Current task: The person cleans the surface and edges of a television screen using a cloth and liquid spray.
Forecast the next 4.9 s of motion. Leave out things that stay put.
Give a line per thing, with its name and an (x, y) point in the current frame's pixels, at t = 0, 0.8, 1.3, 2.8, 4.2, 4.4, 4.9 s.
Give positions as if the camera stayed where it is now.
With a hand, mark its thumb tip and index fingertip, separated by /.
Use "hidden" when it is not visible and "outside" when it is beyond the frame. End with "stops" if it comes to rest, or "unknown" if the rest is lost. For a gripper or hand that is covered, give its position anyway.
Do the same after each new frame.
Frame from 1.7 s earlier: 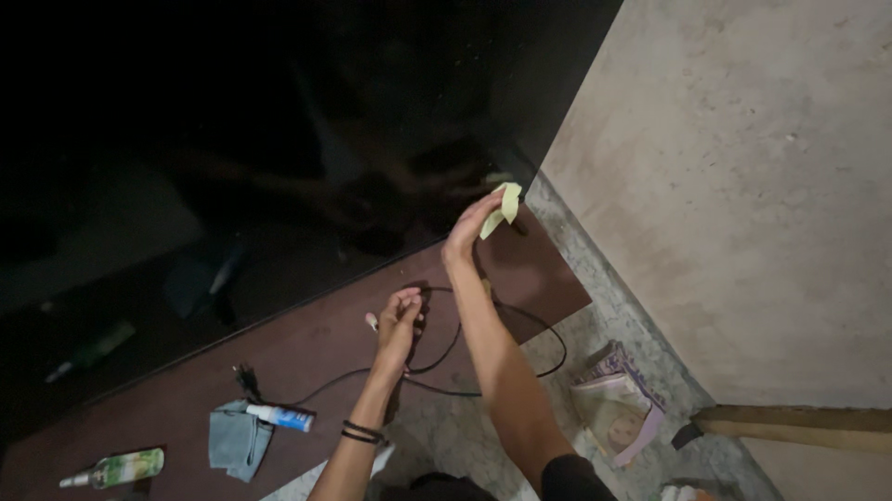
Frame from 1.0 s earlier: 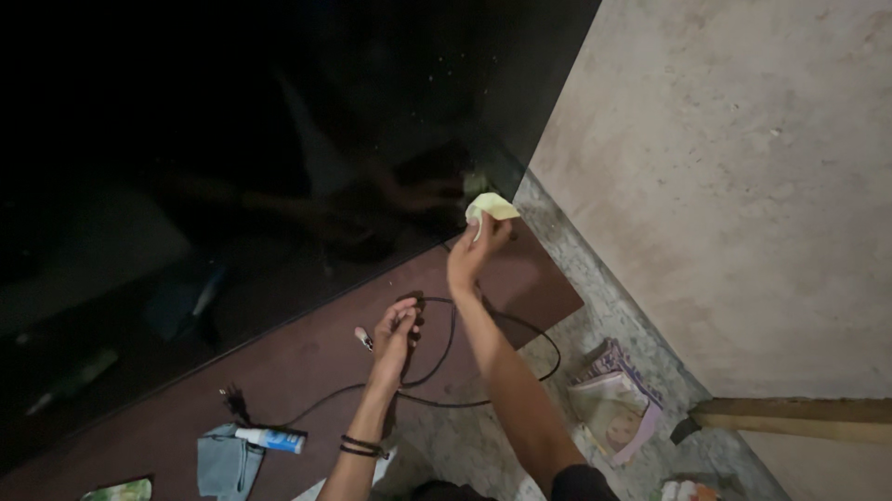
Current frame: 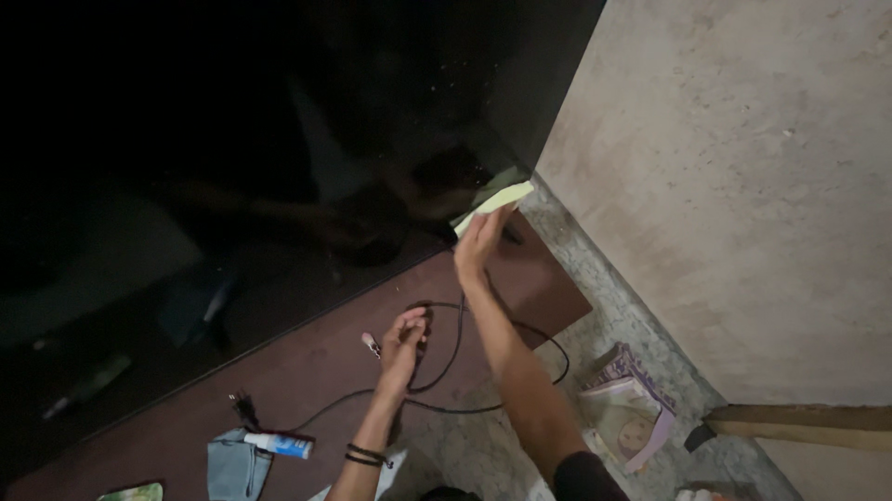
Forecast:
yellow cleaning cloth: (493, 205) (490, 210) (502, 131) (498, 179) (482, 322) (471, 324) (484, 380)
left hand: (421, 323)/(426, 311) (416, 323)/(420, 313) (415, 321)/(420, 307) (439, 300)/(439, 277) (464, 327)/(465, 316) (453, 340)/(454, 327) (458, 399)/(442, 394)
right hand: (480, 212)/(504, 196) (486, 210)/(485, 202) (511, 137)/(504, 121) (546, 190)/(515, 145) (505, 275)/(493, 270) (508, 287)/(496, 271) (509, 355)/(505, 343)

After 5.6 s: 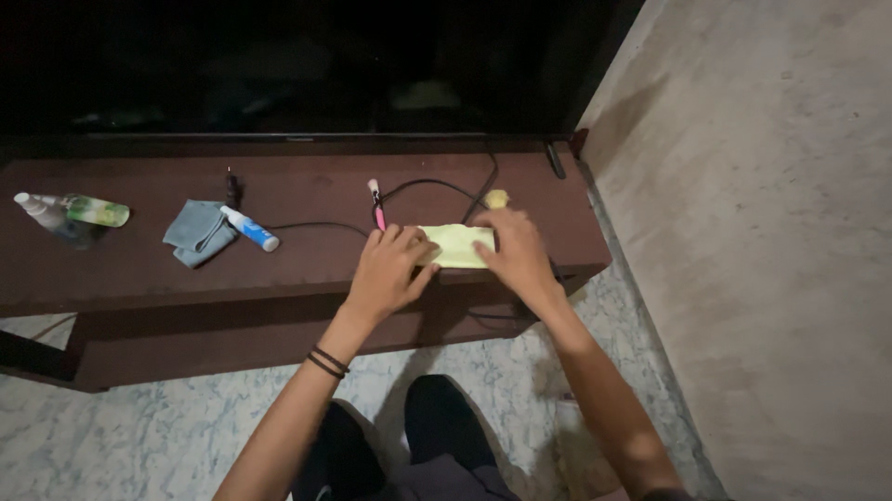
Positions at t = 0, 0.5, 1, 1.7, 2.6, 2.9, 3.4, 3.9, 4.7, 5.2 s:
yellow cleaning cloth: (454, 246) (445, 244) (472, 245) (518, 48) outside outside outside outside outside (537, 32)
left hand: (433, 268)/(433, 250) (428, 258)/(427, 252) (461, 204)/(466, 216) (536, 31)/(525, 42) outside outside outside outside outside outside
right hand: (477, 246)/(479, 223) (455, 268)/(456, 256) (489, 217)/(484, 229) (551, 47)/(575, 31) outside outside outside outside outside (488, 52)/(535, 12)

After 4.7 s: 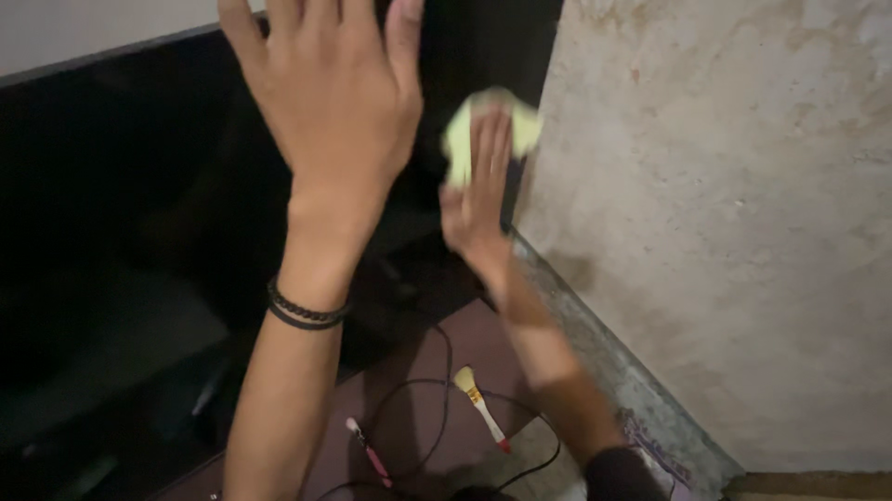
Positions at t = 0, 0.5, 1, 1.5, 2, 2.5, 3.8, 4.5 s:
yellow cleaning cloth: (489, 132) (460, 254) (528, 13) (479, 61) (537, 13) (462, 41) (476, 126) (498, 191)
left hand: (398, 4)/outside (395, 20)/outside (383, 17)/outside (372, 23)/outside (358, 16)/outside (305, 9)/outside (241, 29)/(307, 27) (240, 39)/(302, 26)
right hand: (454, 183)/(483, 120) (425, 286)/(451, 241) (463, 87)/outside (412, 133)/(462, 60) (462, 91)/outside (400, 128)/(454, 34) (434, 200)/(463, 116) (478, 223)/(506, 161)

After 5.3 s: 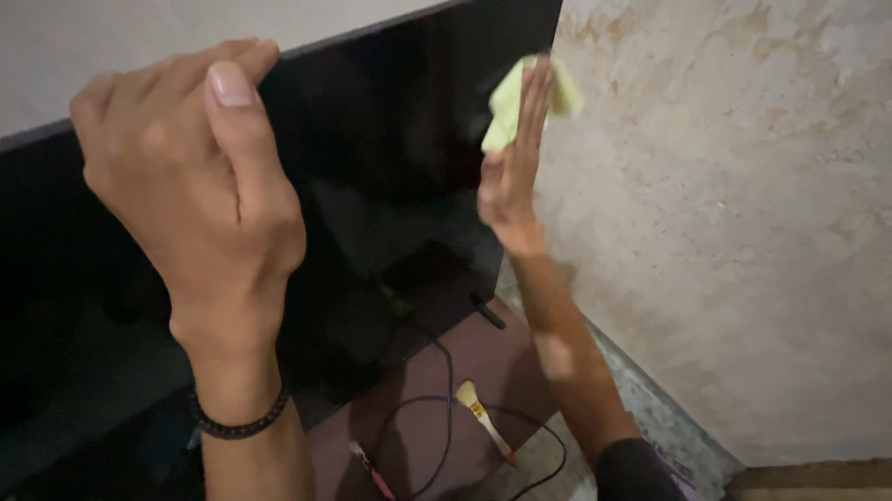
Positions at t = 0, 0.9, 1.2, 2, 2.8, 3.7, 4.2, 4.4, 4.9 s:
yellow cleaning cloth: (527, 97) (491, 151) (499, 97) (448, 59) (492, 157) (438, 178) (415, 215) (398, 234) (384, 277)
left hand: (206, 110)/(267, 72) (199, 113)/(264, 70) (194, 106)/(257, 68) (179, 104)/(244, 68) (154, 100)/(234, 64) (195, 120)/(247, 70) (192, 117)/(246, 66) (204, 121)/(258, 77) (225, 117)/(254, 140)
right hand: (498, 156)/(532, 79) (462, 201)/(489, 126) (473, 154)/(515, 76) (380, 150)/(427, 26) (455, 217)/(492, 136) (408, 232)/(434, 161) (378, 275)/(407, 197) (356, 293)/(389, 230) (344, 310)/(376, 262)

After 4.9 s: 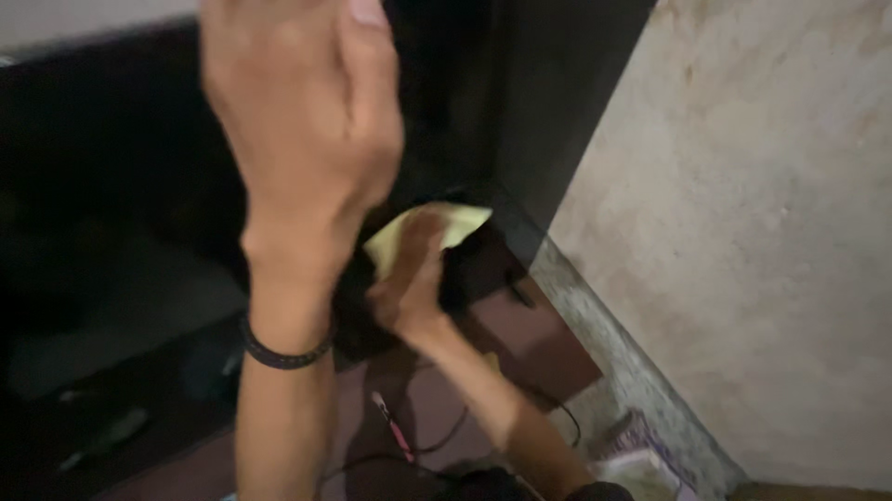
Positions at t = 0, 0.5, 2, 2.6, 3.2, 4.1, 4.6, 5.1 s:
yellow cleaning cloth: (422, 232) (468, 269) (487, 264) (536, 203) (533, 190) (516, 201) (518, 207) (506, 226)
left hand: (344, 20)/(356, 54) (323, 41)/(327, 73) (429, 318)/(439, 301) (418, 310)/(429, 298) (428, 310)/(436, 298) (492, 335)/(488, 316) (490, 325)/(482, 302) (484, 304)/(484, 283)
right hand: (380, 260)/(416, 216) (442, 301)/(474, 267) (471, 275)/(492, 248) (510, 232)/(546, 192) (506, 231)/(537, 185) (489, 248)/(517, 194) (488, 252)/(521, 200) (482, 269)/(499, 213)

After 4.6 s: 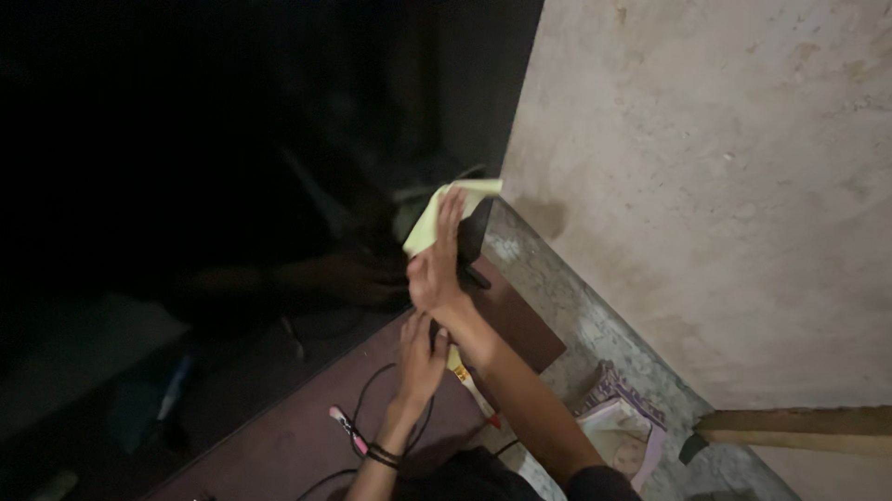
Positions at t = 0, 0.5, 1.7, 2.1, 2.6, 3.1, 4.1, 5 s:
yellow cleaning cloth: (447, 210) (440, 229) (425, 220) (433, 201) (436, 215) (422, 223) (433, 209) (387, 198)
left hand: (442, 329)/(433, 306) (430, 311)/(428, 289) (458, 300)/(456, 269) (456, 244)/(417, 222) (467, 242)/(421, 219) (426, 232)/(392, 221) (460, 200)/(427, 190) (426, 184)/(382, 186)
right hand: (420, 262)/(451, 201) (420, 279)/(433, 216) (492, 263)/(441, 194) (527, 214)/(439, 190) (539, 208)/(443, 197) (528, 234)/(440, 205) (507, 96)/(469, 78) (517, 95)/(458, 81)

